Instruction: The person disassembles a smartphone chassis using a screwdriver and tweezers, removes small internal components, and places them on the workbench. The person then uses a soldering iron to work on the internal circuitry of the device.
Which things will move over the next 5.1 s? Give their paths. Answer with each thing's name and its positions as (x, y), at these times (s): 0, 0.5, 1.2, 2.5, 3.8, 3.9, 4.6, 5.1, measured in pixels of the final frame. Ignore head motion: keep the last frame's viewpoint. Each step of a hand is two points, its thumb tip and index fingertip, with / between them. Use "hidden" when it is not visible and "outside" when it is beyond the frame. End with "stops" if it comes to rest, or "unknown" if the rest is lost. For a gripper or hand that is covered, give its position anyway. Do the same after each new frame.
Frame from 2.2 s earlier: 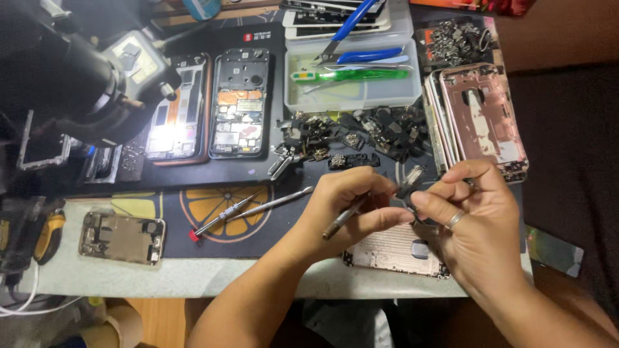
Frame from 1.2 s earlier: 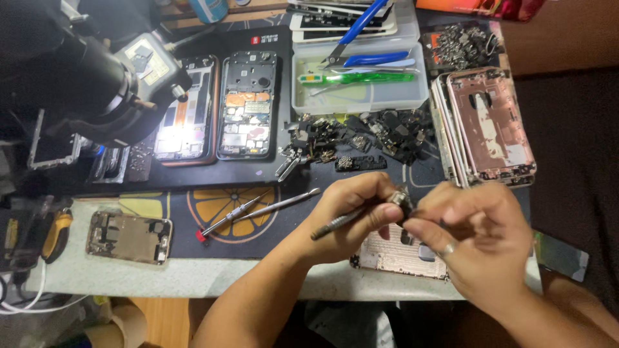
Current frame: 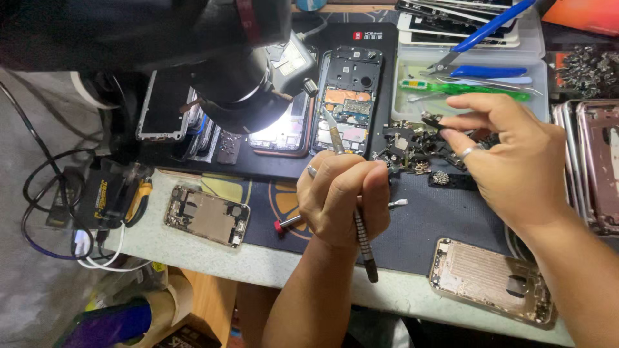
metal craft knife: (351, 195) (351, 189) (363, 189) (359, 189) (363, 274) (368, 273) (390, 307) (405, 312)
gold phone back housing: (491, 283) (491, 283) (491, 283) (491, 283) (474, 308) (471, 309) (459, 309) (455, 312)
black flex cable with metal port: (432, 122) (397, 139) (401, 127) (398, 137) stops
left hand: (379, 162)/(374, 167) (387, 154)/(378, 159) (399, 155)/(391, 160) (390, 152)/(383, 160) (389, 272)/(382, 259) (392, 274)/(383, 262) (415, 306)/(410, 294) (427, 310)/(415, 295)
right hand: (447, 134)/(456, 104) (423, 145)/(411, 137) (407, 152)/(404, 134) (435, 146)/(430, 125) outside/(500, 325) outside/(493, 320) outside/(486, 326) outside/(486, 334)

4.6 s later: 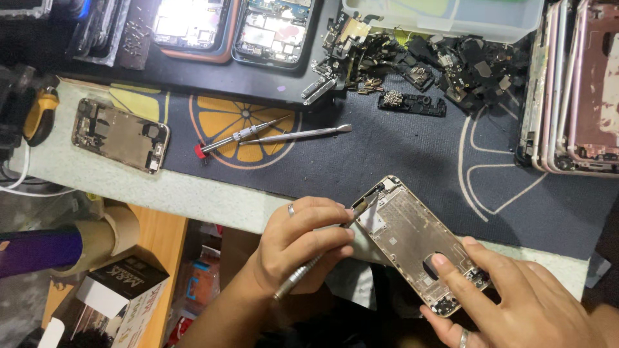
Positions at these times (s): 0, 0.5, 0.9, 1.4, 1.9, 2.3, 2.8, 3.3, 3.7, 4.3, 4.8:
metal craft knife: (324, 246) (341, 252) (352, 253) (354, 249) (352, 252) (353, 253) (357, 254) (356, 252) (352, 258) (375, 260) (375, 259)
left hand: (354, 246)/(347, 233) (368, 249)/(355, 234) (377, 252)/(364, 239) (371, 251)/(365, 237) (373, 253)/(365, 239) (375, 251)/(364, 239) (376, 256)/(368, 241) (368, 251)/(366, 238) (373, 254)/(365, 242) (387, 252)/(385, 239) (393, 250)/(388, 238)
right hand: (440, 320)/(445, 263) (441, 324)/(445, 269) (439, 324)/(441, 267) (438, 319)/(440, 265) (428, 319)/(436, 264) (426, 319)/(437, 267) (432, 321)/(437, 267) (427, 322)/(436, 268) (416, 323)/(432, 268) (413, 323)/(431, 270) (406, 320)/(425, 266)

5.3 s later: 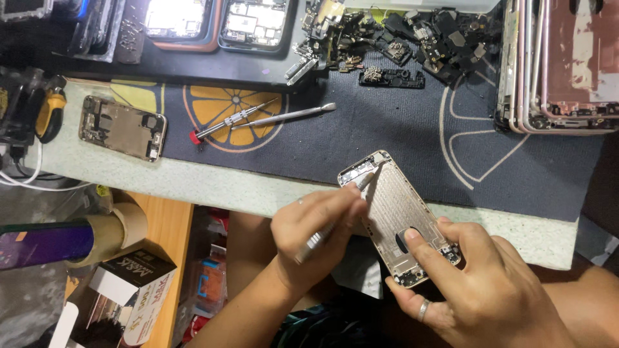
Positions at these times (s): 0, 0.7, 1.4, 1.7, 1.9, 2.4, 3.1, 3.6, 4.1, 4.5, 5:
metal craft knife: (340, 211) (368, 222) (362, 218) (361, 208) (360, 216) (358, 219) (363, 207) (362, 198) (356, 199) stops
gold phone back housing: (399, 218) (393, 214) (392, 206) (384, 205) (385, 210) (388, 212) (391, 211) (385, 205) (389, 208) stops
left hand: (363, 203)/(355, 191) (372, 232)/(377, 199) (366, 216)/(372, 198) (363, 211)/(370, 198) (363, 211)/(368, 201) (361, 214)/(369, 201) (362, 224)/(371, 198) (368, 219)/(373, 195) (352, 214)/(360, 194) (357, 224)/(366, 199) (357, 232)/(363, 212)
right hand: (401, 286)/(414, 235) (395, 284)/(415, 232) (399, 284)/(408, 227) (432, 255)/(414, 229) (433, 256)/(424, 243) (433, 244)/(424, 224) (387, 161)/(377, 141) (384, 157)/(377, 138) (387, 157)/(380, 139) (385, 159)/(378, 138) (386, 152)/(380, 140)

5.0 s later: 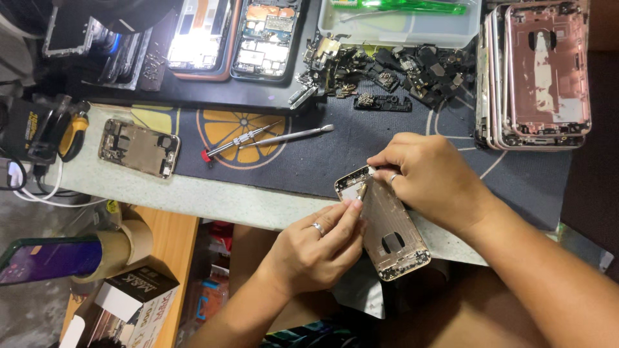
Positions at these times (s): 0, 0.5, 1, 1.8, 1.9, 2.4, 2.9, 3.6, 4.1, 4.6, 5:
metal craft knife: (353, 213) (348, 215) (345, 215) (340, 220) (340, 220) (340, 222) (342, 215) (341, 202) (394, 177) (403, 172) (337, 24)
gold phone back housing: (383, 222) (384, 223) (383, 222) (379, 223) (379, 223) (378, 223) (381, 214) (368, 177) (373, 168) (391, 155) (391, 155)
tiny silver and black phone component: (372, 170) hidden hidden (373, 169) (371, 168) (367, 174) (437, 142) (463, 143) (476, 128) (474, 134) (452, 123)
left hand: (354, 243)/(359, 224) (348, 233)/(356, 217) (347, 225)/(354, 212) (344, 229)/(348, 219) (344, 227)/(347, 217) (347, 224)/(346, 216) (346, 218)/(351, 208) (346, 209)/(355, 187) (405, 184)/(412, 167) (413, 183)/(415, 169) (350, 41)/(352, 33)
right hand: (377, 172)/(372, 162) (389, 181)/(377, 165) (389, 184)/(378, 159) (381, 171)/(378, 162) (377, 167)/(377, 162) (383, 174)/(377, 166) (449, 134)/(443, 140) (479, 134)/(480, 136) (483, 130)/(487, 113) (479, 145)/(484, 121) (449, 135)/(458, 106)

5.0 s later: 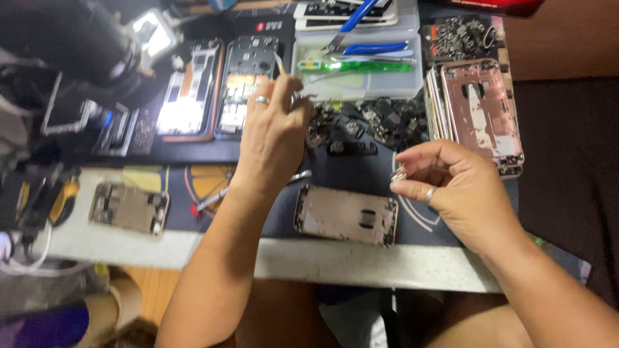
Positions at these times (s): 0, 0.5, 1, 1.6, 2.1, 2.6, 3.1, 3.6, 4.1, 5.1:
metal craft knife: (293, 104) (339, 205) (343, 213) (338, 214) (338, 219) (252, 202) (236, 176) (237, 173) (241, 171) (265, 175)
gold phone back housing: (345, 216) (345, 216) (345, 216) (345, 216) (345, 216) (345, 216) (345, 216) (345, 216) (345, 216) (361, 230)
tiny silver and black phone component: (398, 176) (386, 168) (380, 170) (380, 175) (379, 177) (349, 164) (325, 153) hidden hidden hidden
left hand: (306, 116)/(306, 110) (350, 177)/(358, 153) (359, 180)/(364, 163) (358, 182)/(365, 166) (361, 187)/(362, 168) (317, 155)/(296, 137) (267, 123)/(249, 119) (272, 122)/(252, 116) (276, 120)/(260, 116) (308, 135)/(288, 143)
right hand: (397, 187)/(400, 162) (389, 183)/(396, 144) (393, 179)/(410, 138) (391, 179)/(409, 149) (381, 191)/(394, 159) (413, 182)/(417, 164) (335, 160)/(330, 145) (306, 147)/(301, 143) (352, 219)/(372, 206) (383, 277)/(382, 231)

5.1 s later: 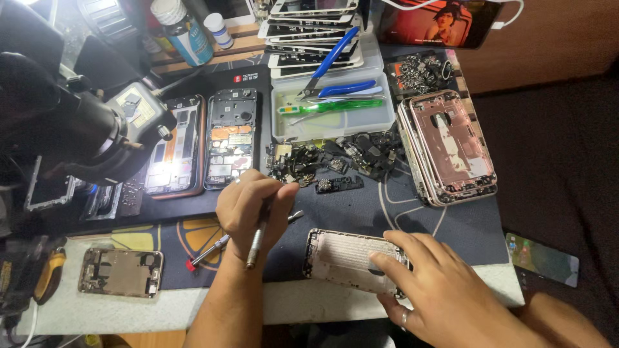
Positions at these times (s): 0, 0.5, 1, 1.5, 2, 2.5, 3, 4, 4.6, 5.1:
metal craft knife: (261, 220) (267, 220) (266, 222) (274, 223) (274, 271) (302, 290) (306, 284) (312, 284) (309, 287) (314, 285)
gold phone back housing: (358, 262) (359, 266) (355, 265) (356, 270) (354, 273) (362, 282) stops
left hand: (297, 178)/(280, 187) (303, 179)/(285, 186) (304, 180)/(285, 186) (313, 183)/(293, 190) (298, 253)/(291, 243) (314, 274)/(305, 270) (316, 265)/(306, 263) (320, 282)/(314, 266) (324, 272)/(312, 268) (323, 279)/(316, 265)
right hand: (386, 303)/(378, 257) (380, 312)/(384, 253) (375, 312)/(382, 252) (373, 315)/(384, 256) (373, 325)/(383, 267) (381, 338)/(383, 272) (384, 345)/(386, 275) stops

